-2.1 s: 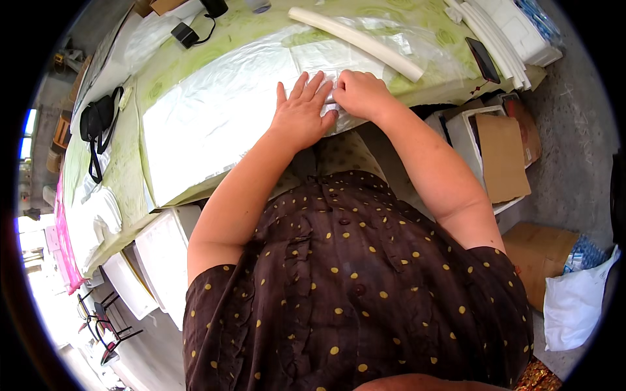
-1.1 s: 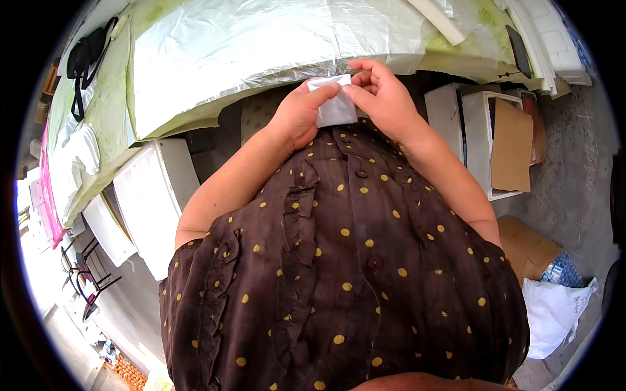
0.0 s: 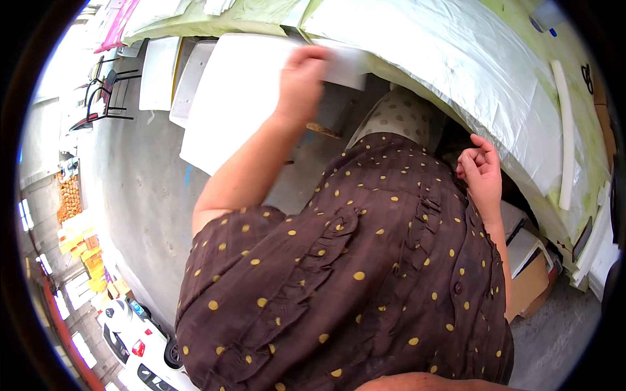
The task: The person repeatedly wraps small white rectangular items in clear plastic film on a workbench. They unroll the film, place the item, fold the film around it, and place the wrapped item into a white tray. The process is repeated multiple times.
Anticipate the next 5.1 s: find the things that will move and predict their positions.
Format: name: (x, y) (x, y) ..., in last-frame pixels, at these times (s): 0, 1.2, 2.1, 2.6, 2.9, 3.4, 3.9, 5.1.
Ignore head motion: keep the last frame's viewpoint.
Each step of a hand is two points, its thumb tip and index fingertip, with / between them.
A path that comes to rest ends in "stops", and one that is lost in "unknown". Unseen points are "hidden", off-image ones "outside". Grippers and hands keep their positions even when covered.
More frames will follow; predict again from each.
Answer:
long white tube: (567, 132) (567, 132) (557, 166) (511, 116) (486, 106) stops
thin translucent plastic bag: (460, 64) (460, 64) (460, 64) (460, 64) (460, 64) (460, 64) (459, 76) (478, 93)
left hand: (322, 63)/(326, 55) (221, 91)/(221, 87) (502, 79)/(509, 55) (508, 69)/(516, 41) (501, 116)/(520, 102) (511, 138)/(526, 124) (522, 163)/(544, 156) (552, 158)/(553, 135)
right hand: (463, 157)/(469, 136) (549, 163)/(554, 156) (526, 214)/(545, 206) (494, 175)/(515, 158) (503, 183)/(518, 167) (548, 191)/(566, 188) (542, 184)/(558, 185) (532, 185)/(560, 170)

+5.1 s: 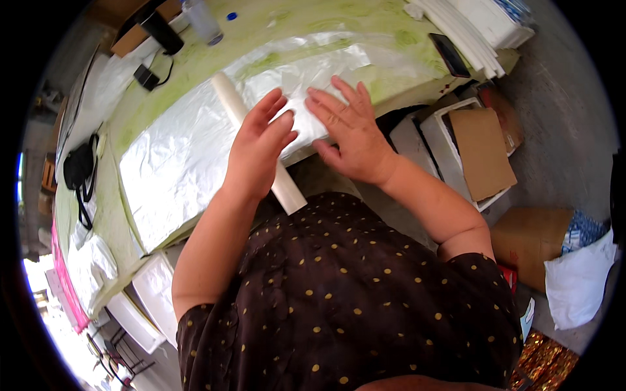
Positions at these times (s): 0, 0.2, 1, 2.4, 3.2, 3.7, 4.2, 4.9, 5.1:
long white tube: (256, 140) (256, 140) (256, 140) (252, 147) (229, 159) (217, 165) (187, 176) (138, 215) (138, 195)
thin translucent plastic bag: (269, 122) (249, 119) (229, 135) (245, 124) (234, 136) (230, 137) (201, 147) (139, 194) (141, 175)
left hand: (287, 117)/(281, 95) (228, 100)/(225, 90) (213, 129)/(205, 114) (247, 141)/(245, 126) (228, 165)/(221, 142) (205, 202)/(203, 191) (199, 181)/(198, 166) (143, 216)/(121, 207) (137, 196)/(124, 190)
right hand: (321, 142)/(308, 104) (303, 164)/(284, 146) (328, 173)/(319, 161) (275, 198)/(263, 177) (227, 100)/(226, 72) (228, 221)/(211, 211) (219, 259)/(210, 260) (280, 207)/(271, 204) (276, 204)/(267, 199)

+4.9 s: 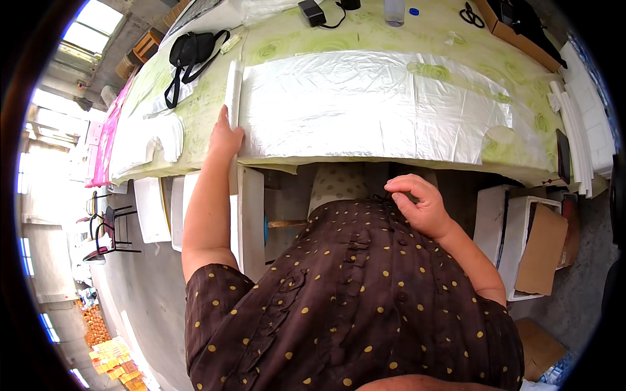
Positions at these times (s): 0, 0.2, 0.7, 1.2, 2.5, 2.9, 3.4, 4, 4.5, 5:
long white tube: (233, 122) (247, 106) (356, 120) (360, 110) (407, 146) (443, 213) (464, 210) (415, 111) (430, 78) (430, 78)
thin translucent plastic bag: (234, 108) (247, 94) (353, 110) (359, 106) (401, 134) (392, 123) (392, 130) (389, 136) (389, 128) (393, 141)
left hand: (240, 126)/(222, 105) (252, 105)/(238, 93) (360, 112)/(328, 89) (372, 122)/(338, 95) (357, 64)/(354, 70) (360, 67)/(356, 68) (375, 119)/(380, 82) (380, 164)/(404, 146) (376, 160)/(405, 152) (379, 160)/(403, 136)
right hand: (395, 196)/(392, 190) (394, 192)/(389, 183) (353, 193)/(370, 138) (372, 184)/(382, 141) (435, 235)/(447, 186) (465, 299)/(471, 264) (478, 284)/(483, 253) (468, 139)/(462, 115) (439, 140)/(433, 109) (404, 195)/(393, 190)

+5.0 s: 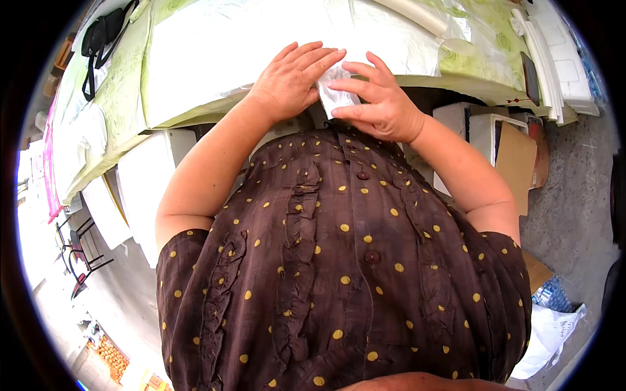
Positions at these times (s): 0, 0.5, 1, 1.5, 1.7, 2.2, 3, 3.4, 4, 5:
thin translucent plastic bag: (328, 59) (326, 58) (326, 56) (310, 19) (313, 21) (312, 25) (317, 36) (316, 32) (318, 38) (342, 81)
left hand: (315, 83)/(339, 52) (319, 83)/(336, 43) (312, 80)/(323, 54) (307, 48)/(275, 12) (306, 52)/(285, 14) (307, 51)/(294, 19) (318, 74)/(305, 48) (309, 61)/(297, 42) (323, 57)/(314, 18) (313, 79)/(338, 55)
right hand: (352, 117)/(336, 114) (358, 94)/(343, 82) (351, 78)/(349, 72) (326, 16)/(331, 19) (322, 16)/(326, 17) (326, 20)/(329, 18) (327, 24)/(330, 25) (325, 22)/(328, 25) (322, 27)/(331, 21) (370, 84)/(357, 62)

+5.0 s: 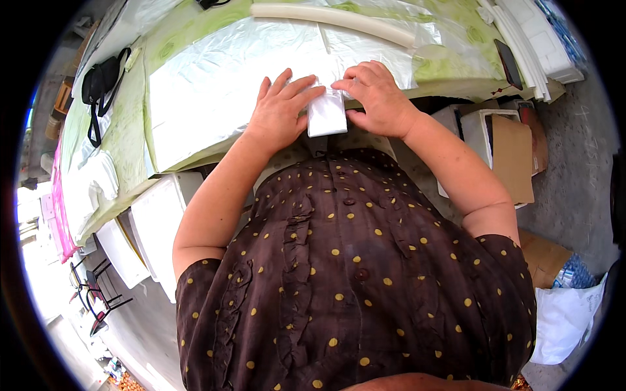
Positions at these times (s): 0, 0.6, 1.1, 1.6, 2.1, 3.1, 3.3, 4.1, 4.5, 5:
long white tube: (335, 17) (335, 17) (335, 17) (335, 17) (335, 17) (335, 17) (335, 17) (335, 17) (345, 20) (331, 32)
thin translucent plastic bag: (327, 109) (320, 73) (327, 82) (329, 77) (317, 130) (156, 229) (165, 240) hidden hidden hidden
left hand: (300, 112)/(319, 86) (308, 85)/(301, 83) (324, 93)/(331, 63) (315, 126)/(315, 118) (309, 120)/(313, 113) (146, 228)/(142, 221) (156, 240)/(152, 233) (165, 232)/(162, 228) (145, 199)/(143, 193) (296, 69)/(285, 46)
right hand: (353, 108)/(337, 89) (337, 83)/(344, 83) (338, 86)/(339, 73) (338, 86)/(336, 65) (323, 122)/(325, 102) (319, 133)/(314, 125) (316, 135)/(311, 128) (337, 117)/(333, 108) (419, 47)/(414, 26) (390, 63)/(391, 46)

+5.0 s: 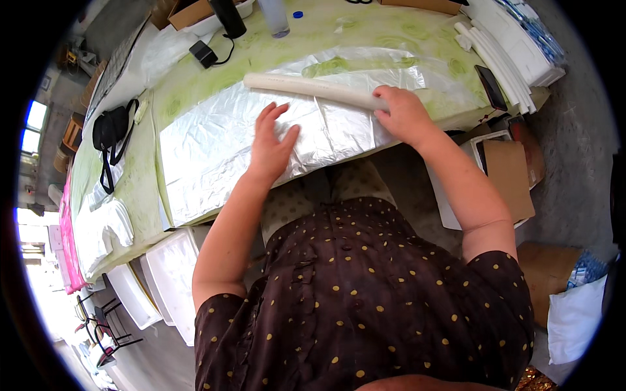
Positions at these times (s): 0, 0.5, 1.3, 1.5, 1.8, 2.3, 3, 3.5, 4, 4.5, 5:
long white tube: (323, 89) (318, 128) (309, 128) (309, 128) (309, 128) (309, 128) (309, 128) (303, 131) (297, 133) (265, 150) (264, 149)
thin translucent plastic bag: (293, 127) (293, 127) (299, 127) (302, 125) (308, 113) (307, 111) (246, 137) (255, 134) (262, 126) (253, 137) (250, 135)
left hand: (294, 131)/(283, 109) (319, 137)/(317, 113) (370, 124)/(365, 120) (366, 116)/(361, 114) (363, 115)/(357, 112) (384, 64)/(371, 60) (203, 143)/(194, 141) (293, 142)/(280, 111) (292, 129)/(295, 108) (272, 153)/(266, 128) (265, 153)/(261, 132)
right hand: (379, 114)/(377, 98) (355, 178)/(355, 157) (405, 166)/(403, 155) (399, 160)/(398, 147) (390, 92)/(392, 69) (385, 93)/(378, 69) (427, 76)/(438, 69) (348, 151)/(343, 136) (320, 164)/(312, 152) (286, 116)/(288, 92) (229, 191)/(211, 171)

